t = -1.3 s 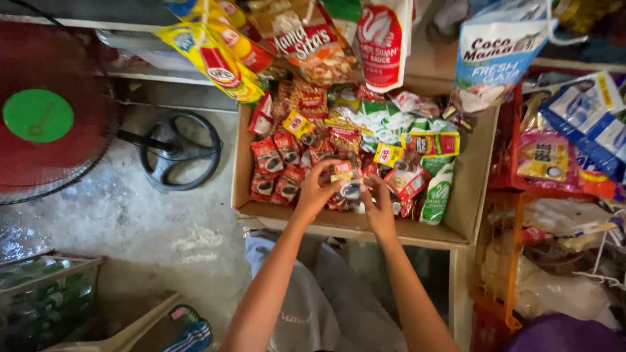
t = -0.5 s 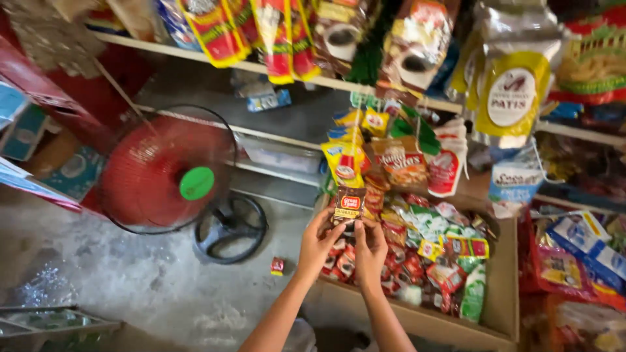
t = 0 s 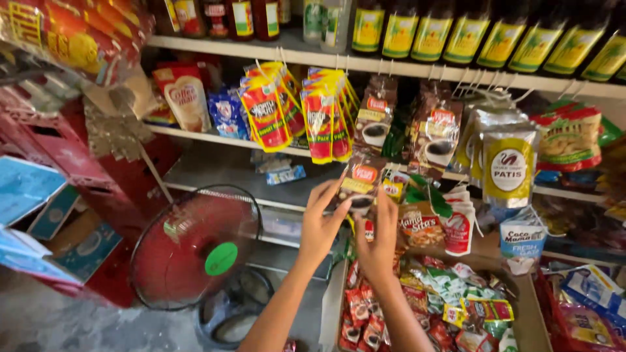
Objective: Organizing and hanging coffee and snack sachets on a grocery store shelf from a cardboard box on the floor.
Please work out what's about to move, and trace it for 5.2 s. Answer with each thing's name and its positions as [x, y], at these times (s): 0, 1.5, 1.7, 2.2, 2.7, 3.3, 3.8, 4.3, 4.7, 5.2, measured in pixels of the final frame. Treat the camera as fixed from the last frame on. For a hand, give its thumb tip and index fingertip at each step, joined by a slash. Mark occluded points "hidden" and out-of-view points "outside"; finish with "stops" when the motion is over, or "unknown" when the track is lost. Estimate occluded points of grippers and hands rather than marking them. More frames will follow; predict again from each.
brown Great Taste coffee sachet: [360, 186] [385, 143] stops
brown Great Taste coffee sachets, small stack: hidden hidden hidden hidden hidden [411, 332] [406, 326] [401, 324] [419, 321] [424, 306]
coffee sachet with yellow 45 label: [454, 315] [454, 315] [454, 315] [454, 315] [454, 315] [442, 303] [423, 348] outside outside outside
left hand: [348, 203]/[341, 179] [404, 285]/[405, 268] [423, 326]/[421, 312] outside outside [425, 339]/[398, 318] [418, 336]/[397, 314] [411, 331]/[387, 316] [429, 330]/[404, 309] [433, 318]/[422, 296]
right hand: [360, 216]/[382, 187] [416, 287]/[414, 265] [435, 330]/[434, 310] outside outside [446, 328]/[443, 318] [416, 323]/[409, 316] [428, 339]/[422, 317] [435, 333]/[431, 322] [420, 317]/[430, 290]

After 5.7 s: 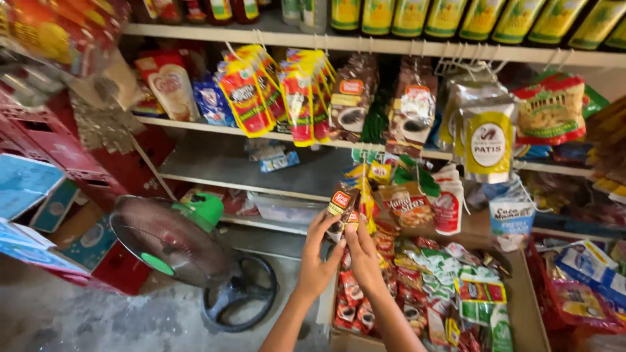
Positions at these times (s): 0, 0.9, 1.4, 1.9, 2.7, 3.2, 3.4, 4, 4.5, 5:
brown Great Taste coffee sachets, small stack: [341, 210] [316, 118] [317, 112] [329, 115] [321, 133] stops
brown Great Taste coffee sachet: hidden hidden hidden hidden hidden hidden [413, 300] [399, 301] [416, 301] [383, 276]
left hand: [343, 241]/[337, 217] [336, 139]/[326, 108] [337, 131]/[331, 103] [345, 133]/[341, 106] [356, 207]/[356, 191] [405, 306]/[410, 289] [409, 331]/[410, 316] [405, 333]/[410, 313] [412, 319]/[412, 312] [370, 282]/[359, 264]
right hand: [350, 229]/[351, 213] [348, 145]/[353, 125] [344, 140]/[351, 116] [350, 139]/[359, 118] [362, 208]/[369, 186] [418, 312]/[417, 287] [431, 340]/[426, 320] [421, 335]/[418, 320] [439, 303]/[434, 296] [409, 267]/[401, 265]

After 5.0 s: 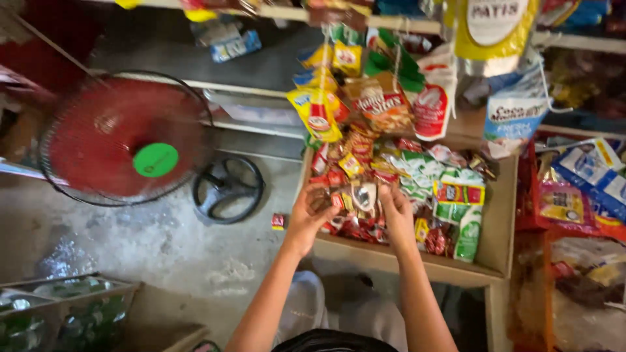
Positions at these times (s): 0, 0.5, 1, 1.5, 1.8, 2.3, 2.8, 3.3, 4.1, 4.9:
brown Great Taste coffee sachet: [356, 198] [303, 181] [294, 173] [349, 20] [289, 44] [284, 99] [344, 10] [360, 6] [366, 13] hidden
left hand: [336, 208]/[326, 187] [275, 165]/[274, 173] [279, 143]/[274, 142] [324, 30]/outside [248, 46]/outside [259, 109]/[234, 81] [317, 12]/outside [342, 2]/outside [357, 20]/outside [357, 30]/outside
right hand: [387, 188]/[380, 185] [328, 179]/[325, 193] [311, 190]/[331, 170] [351, 44]/outside [282, 80]/[304, 18] [287, 121]/[318, 91] [354, 2]/outside outside outside outside

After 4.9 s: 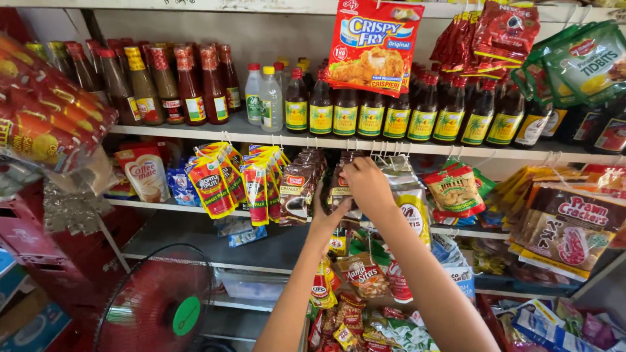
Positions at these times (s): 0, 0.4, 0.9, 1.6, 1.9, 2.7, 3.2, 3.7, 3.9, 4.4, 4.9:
bunch of brown coffee sachets on a hook: [342, 186] [343, 186] [347, 179] [315, 144] [258, 92] [221, 31] [223, 27] [228, 44] [226, 44] [235, 23] [225, 61]
left hand: [349, 203]/[323, 183] [352, 208]/[330, 185] [359, 205]/[337, 175] [342, 181]/[299, 132] [302, 133]/[259, 91] [271, 57]/[238, 31] [238, 26]/[241, 13] [247, 53]/[239, 33] [248, 53]/[236, 33] [226, 12]/[230, 1] [214, 46]/[211, 22]
right hand: [344, 176]/[350, 174] [351, 175]/[346, 167] [361, 168]/[353, 161] [334, 133]/[322, 126] [294, 76]/[280, 71] outside outside outside outside outside [276, 20]/[270, 22]

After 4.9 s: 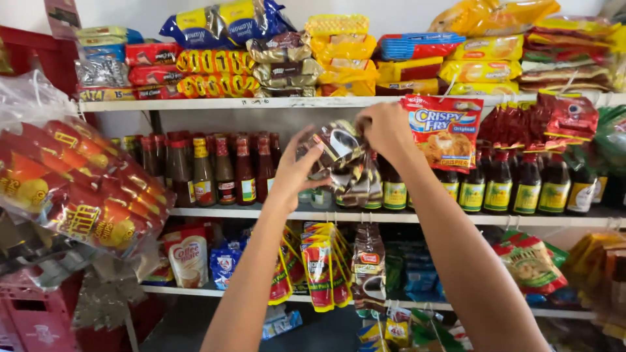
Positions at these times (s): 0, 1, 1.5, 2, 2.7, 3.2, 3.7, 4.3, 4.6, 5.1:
bunch of brown coffee sachets on a hook: [342, 158] [353, 143] [355, 150] [341, 127] [343, 146] [346, 131] [345, 127] [342, 130] [340, 135] [341, 125]
left hand: [320, 146]/[312, 127] [376, 171]/[347, 140] [375, 190]/[350, 168] [373, 149]/[344, 131] [357, 167]/[336, 149] [361, 151]/[339, 139] [355, 139]/[333, 131] [347, 147]/[327, 136] [348, 158]/[317, 145] [362, 261]/[346, 235]
right hand: [365, 124]/[358, 125] [380, 117]/[374, 109] [372, 153]/[360, 143] [370, 92]/[359, 86] [352, 113]/[345, 113] [359, 95]/[354, 92] [356, 81]/[352, 80] [353, 95]/[351, 91] [375, 105]/[370, 85] [380, 235]/[378, 231]

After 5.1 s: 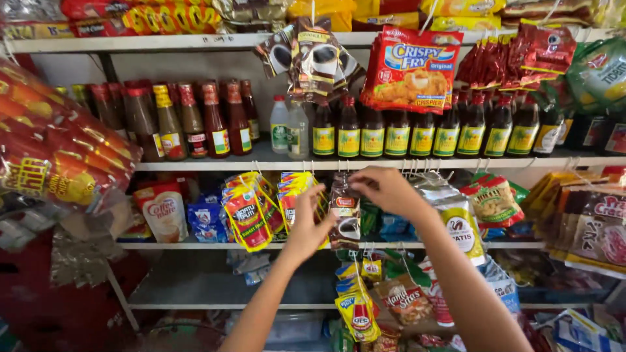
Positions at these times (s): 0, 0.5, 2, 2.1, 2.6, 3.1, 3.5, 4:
left hand: [337, 212]/[320, 187] [350, 222]/[330, 195] [402, 327]/[400, 305] outside/[409, 334] outside outside outside outside
right hand: [355, 185]/[353, 181] [343, 204]/[345, 199] [412, 316]/[403, 297] [421, 350]/[414, 332] outside outside outside outside

